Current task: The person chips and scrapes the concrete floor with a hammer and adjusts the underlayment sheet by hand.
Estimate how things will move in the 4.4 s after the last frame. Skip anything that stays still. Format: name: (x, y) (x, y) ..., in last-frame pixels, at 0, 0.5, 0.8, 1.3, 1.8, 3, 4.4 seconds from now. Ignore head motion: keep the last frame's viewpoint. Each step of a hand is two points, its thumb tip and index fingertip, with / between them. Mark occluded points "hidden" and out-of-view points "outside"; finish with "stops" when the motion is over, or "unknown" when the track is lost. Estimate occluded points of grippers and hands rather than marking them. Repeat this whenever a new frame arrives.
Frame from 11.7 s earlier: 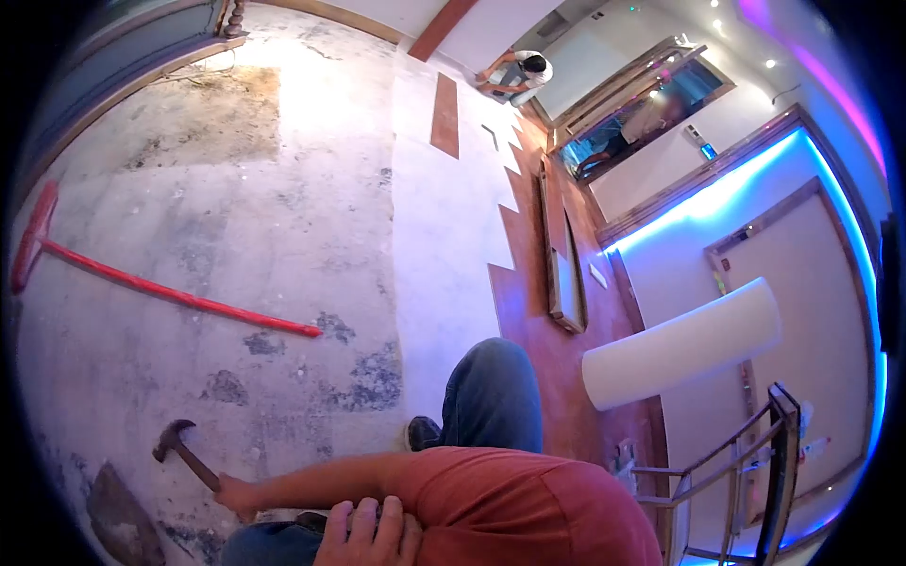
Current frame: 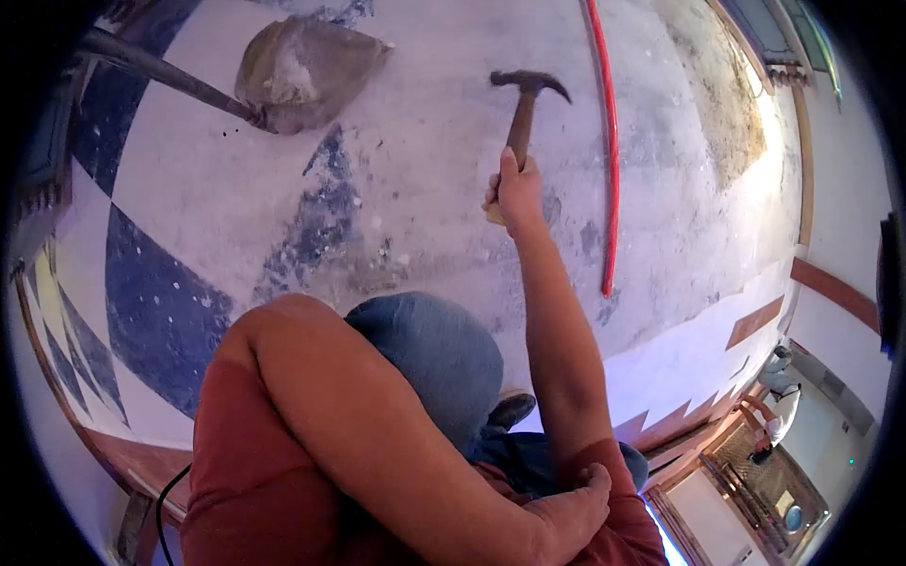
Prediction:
claw hammer with wooden handle: (521, 127) (539, 159) (542, 156) (518, 146) (539, 156) (449, 245) (491, 307)
right hand: (504, 151)/(503, 167) (509, 173)/(504, 188) (501, 172)/(501, 185) (501, 164)/(500, 179) (503, 170)/(501, 185) (417, 277)/(413, 289) (477, 323)/(478, 331)

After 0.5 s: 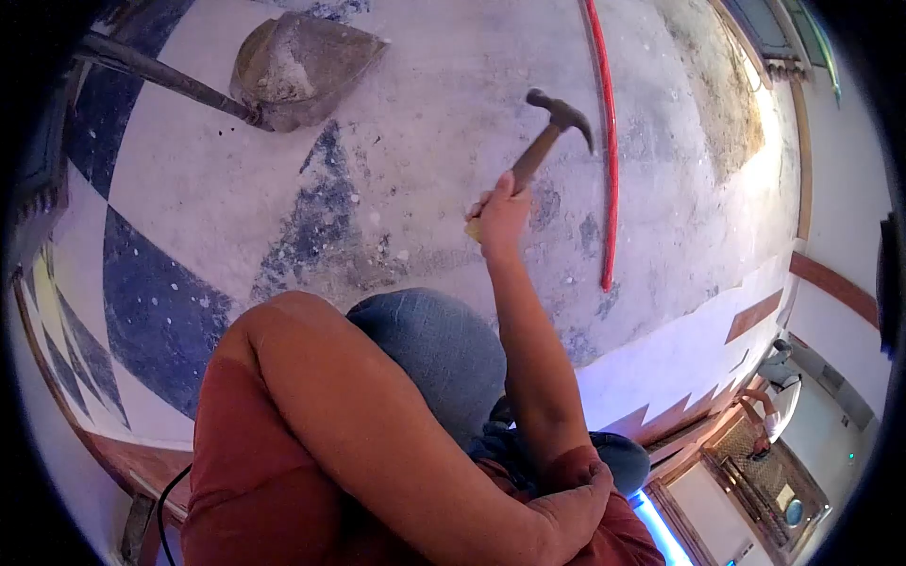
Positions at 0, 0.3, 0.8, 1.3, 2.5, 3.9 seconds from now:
claw hammer with wooden handle: (537, 153) (540, 150) (516, 140) (537, 150) (447, 240) (489, 302)
right hand: (506, 168)/(502, 183) (499, 167)/(499, 180) (498, 159)/(497, 174) (501, 164)/(498, 180) (416, 273)/(412, 285) (476, 318)/(478, 326)

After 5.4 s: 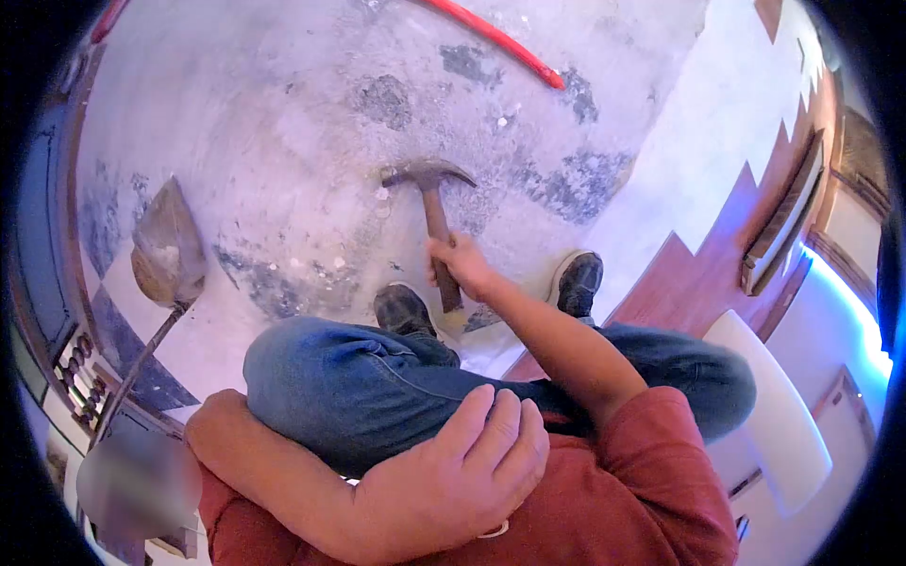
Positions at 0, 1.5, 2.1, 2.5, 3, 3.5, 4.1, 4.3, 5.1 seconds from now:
claw hammer with wooden handle: (436, 219) (536, 167) (516, 187) (534, 197) (526, 199) (612, 192) (625, 189) (611, 180) (620, 196)
left hand: (500, 484)/(526, 439) (501, 448)/(519, 403) (504, 441)/(522, 391) (508, 442)/(524, 393) (512, 438)/(534, 399) (527, 443)/(540, 392) (536, 443)/(544, 388) (534, 444)/(544, 388) (526, 445)/(536, 388)
right hand: (424, 240)/(431, 246) (518, 165)/(516, 179) (508, 190)/(508, 203) (515, 198)/(518, 207) (519, 198)/(522, 211) (606, 183)/(602, 195) (615, 175)/(609, 187) (602, 170)/(599, 183) (610, 186)/(606, 197)

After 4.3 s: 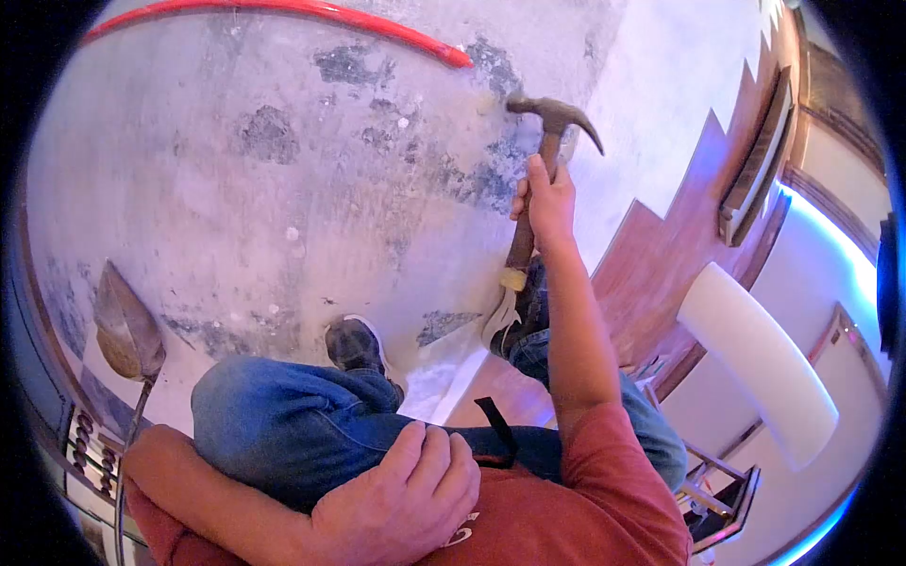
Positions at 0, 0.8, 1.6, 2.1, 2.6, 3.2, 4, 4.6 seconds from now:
claw hammer with wooden handle: (545, 164) (559, 181) (415, 252) (425, 129) (429, 279) (416, 259) (387, 212) (420, 219)
left hand: (460, 514)/(464, 458) (450, 517)/(453, 461) (457, 518)/(462, 471) (432, 525)/(448, 485) (430, 523)/(445, 479) (435, 521)/(454, 475) (454, 521)/(457, 484) (482, 528)/(492, 490)
right hand: (531, 155)/(531, 170) (545, 171)/(543, 184) (401, 261)/(411, 268) (419, 112)/(409, 138) (421, 280)/(422, 293) (403, 269)/(415, 273) (366, 216)/(384, 229) (401, 219)/(413, 227)

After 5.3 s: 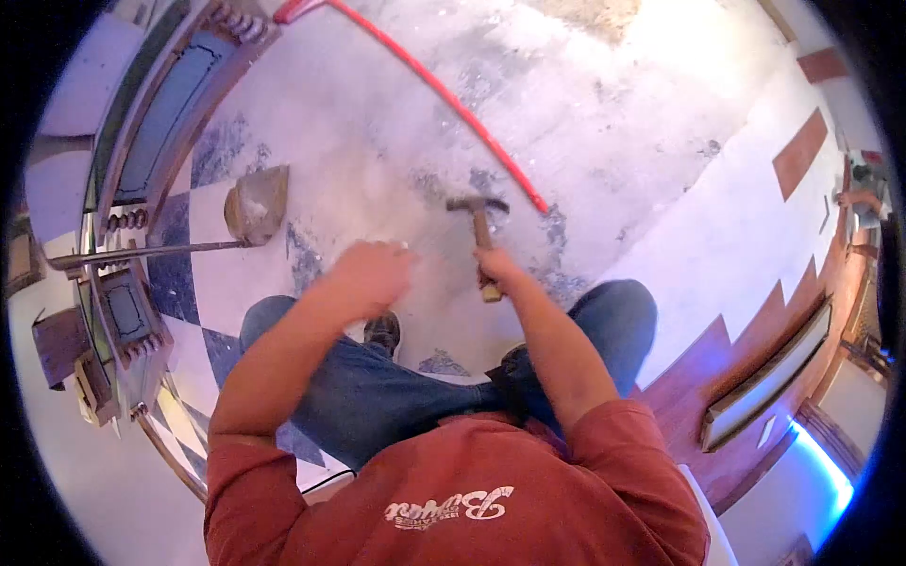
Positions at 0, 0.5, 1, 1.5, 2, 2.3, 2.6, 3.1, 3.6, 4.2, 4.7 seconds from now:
claw hammer with wooden handle: (483, 236) (522, 207) (583, 239) (565, 119) (536, 133) (572, 84) (560, 73) (560, 74) (570, 69) (565, 75) (562, 85)
red long-handled broom: (413, 65) (413, 65) (430, 78) (385, 93) (378, 93) (381, 99) (382, 105) (382, 104) (384, 107) stops
left hand: (400, 292)/(401, 268) (279, 155)/(287, 130) (511, 165)/(515, 159) (458, 213)/(456, 209) (446, 221)/(444, 218) stops
right hand: (470, 245)/(474, 257) (503, 222)/(504, 230) (565, 252)/(567, 261) (552, 127)/(556, 145) (525, 142)/(524, 150) (544, 88)/(546, 96) (540, 81)/(541, 89) (547, 81)/(553, 89) (546, 73)/(548, 81) (547, 84)/(548, 93) (554, 91)/(554, 100)

